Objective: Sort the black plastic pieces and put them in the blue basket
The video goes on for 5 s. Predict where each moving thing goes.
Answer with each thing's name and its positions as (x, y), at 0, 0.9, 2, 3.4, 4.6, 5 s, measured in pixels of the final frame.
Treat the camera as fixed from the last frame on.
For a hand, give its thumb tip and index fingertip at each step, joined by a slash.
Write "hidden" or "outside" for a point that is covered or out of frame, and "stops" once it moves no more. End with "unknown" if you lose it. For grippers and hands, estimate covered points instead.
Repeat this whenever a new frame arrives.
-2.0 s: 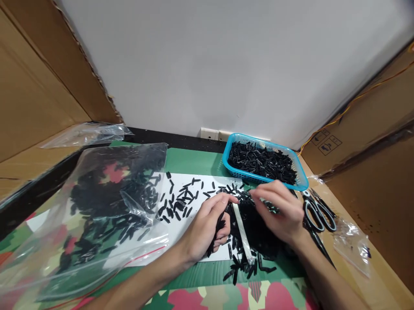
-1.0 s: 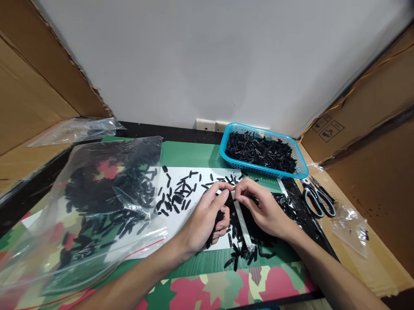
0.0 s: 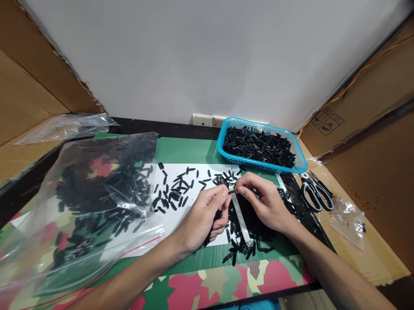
left hand: (232, 187)/(227, 207) (228, 183)/(227, 205) (226, 183)/(228, 201) (228, 185)/(226, 199) (225, 181)/(237, 198) (230, 185)/(230, 209)
right hand: (239, 188)/(238, 195) (246, 186)/(244, 190) (234, 195)/(233, 193) (233, 193)/(232, 190) (222, 209)/(220, 212) (221, 210)/(220, 213)

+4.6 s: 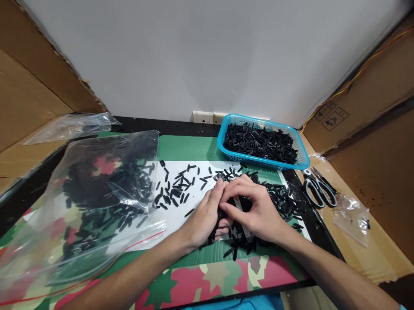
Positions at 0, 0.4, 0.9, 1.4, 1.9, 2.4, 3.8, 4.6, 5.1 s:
handful of black plastic pieces: (219, 216) (218, 219) (217, 213) (214, 210) (214, 209) (216, 211) (216, 208) (217, 209) hidden
left hand: (224, 178)/(237, 194) (229, 181)/(230, 205) (231, 184)/(230, 200) (228, 181)/(223, 200) (227, 181)/(224, 199) (227, 183)/(226, 204) (228, 183)/(222, 206) (228, 185)/(222, 206) (230, 188)/(221, 211)
right hand: (221, 205)/(220, 208) (221, 206)/(220, 208) (231, 187)/(232, 188) (237, 183)/(233, 184) (236, 185)/(234, 187) (235, 184)/(236, 191) (234, 194)/(230, 198) (242, 189)/(238, 195) (238, 195)/(234, 198)

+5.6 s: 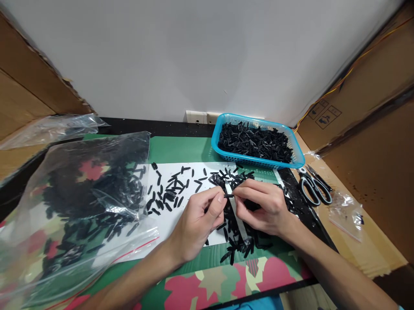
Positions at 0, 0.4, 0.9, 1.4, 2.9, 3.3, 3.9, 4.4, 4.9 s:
small black plastic piece: (229, 195) (226, 196) (226, 189) (222, 191) (225, 192) (226, 192) (226, 192) (226, 192) hidden
left hand: (227, 192)/(215, 216) (225, 191)/(214, 216) (222, 188)/(219, 211) (215, 180)/(223, 191) (222, 186)/(219, 204) (224, 186)/(219, 206) (224, 186)/(220, 210) (222, 187)/(218, 210) (218, 183)/(220, 199)
right hand: (237, 198)/(232, 203) (234, 199)/(231, 204) (239, 185)/(237, 189) (229, 194)/(224, 194) (234, 191)/(232, 194) (231, 193)/(229, 196) (232, 194)/(231, 196) (232, 194)/(230, 195) (272, 152)/(271, 148)

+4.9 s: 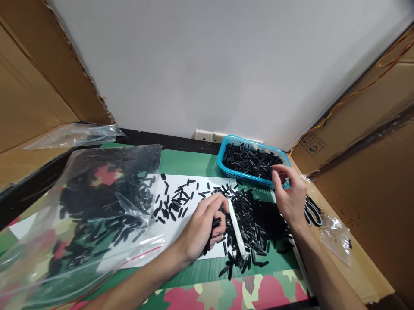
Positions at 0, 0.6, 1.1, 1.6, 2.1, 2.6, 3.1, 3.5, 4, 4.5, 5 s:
flat metal tweezers: (237, 229) (237, 229) (237, 229) (237, 229) (237, 229) (236, 232) (264, 214) (282, 200) (270, 221) stops
small black plastic piece: hidden hidden (230, 206) (232, 203) (231, 200) (227, 200) (226, 196) (227, 200) (231, 201) stops
left hand: (225, 195)/(226, 210) (228, 194)/(231, 205) (226, 194)/(228, 211) (231, 197)/(227, 215) (229, 197)/(226, 214) (226, 195)/(224, 209) (226, 194)/(224, 209) (230, 197)/(224, 214) (231, 201)/(228, 216) stops
right hand: (272, 172)/(271, 168) (223, 222)/(222, 222) (234, 204)/(234, 209) (236, 202)/(236, 207) (239, 200)/(234, 203) (236, 210)/(225, 212) (250, 198)/(246, 198) (252, 199)/(257, 197) (243, 213)/(246, 214) stops

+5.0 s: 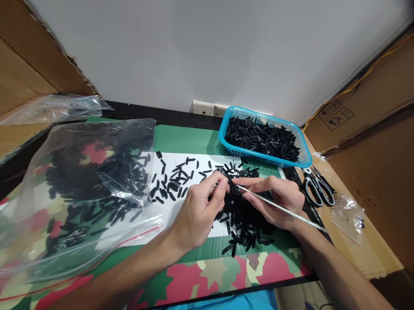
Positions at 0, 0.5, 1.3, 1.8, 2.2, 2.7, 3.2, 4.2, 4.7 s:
flat metal tweezers: (280, 208) (279, 197) (283, 193) (283, 193) (278, 198) (266, 221) (256, 220) (272, 214) (270, 213)
left hand: (229, 182)/(227, 197) (229, 182)/(228, 196) (228, 182)/(227, 197) (227, 178)/(226, 195) (229, 179)/(225, 195) (228, 177)/(224, 195) (227, 173)/(225, 192) (227, 178)/(224, 192) (227, 178)/(222, 193)
right hand: (244, 197)/(250, 199) (245, 193)/(251, 195) (247, 193)/(254, 194) (247, 191)/(254, 192) (245, 193)/(253, 195) (239, 196)/(237, 203) (239, 191)/(236, 198) (242, 194)/(241, 194) (240, 194)/(241, 197)

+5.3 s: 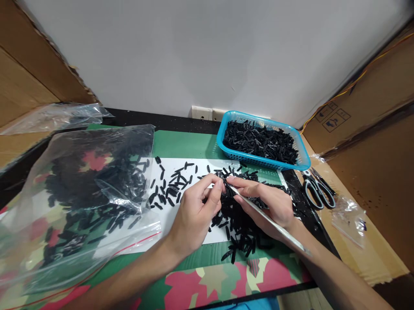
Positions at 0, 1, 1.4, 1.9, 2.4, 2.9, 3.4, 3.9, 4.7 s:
flat metal tweezers: (268, 218) (268, 215) (268, 212) (264, 222) (251, 239) (259, 205) (278, 217) (270, 220) (256, 240)
right hand: (239, 199)/(238, 201) (238, 198)/(240, 201) (237, 199)/(240, 198) (239, 199)/(238, 206) (233, 198)/(231, 207) (241, 180)/(241, 185) (247, 194)/(246, 195) (241, 201)/(239, 202) (236, 202)/(232, 211)

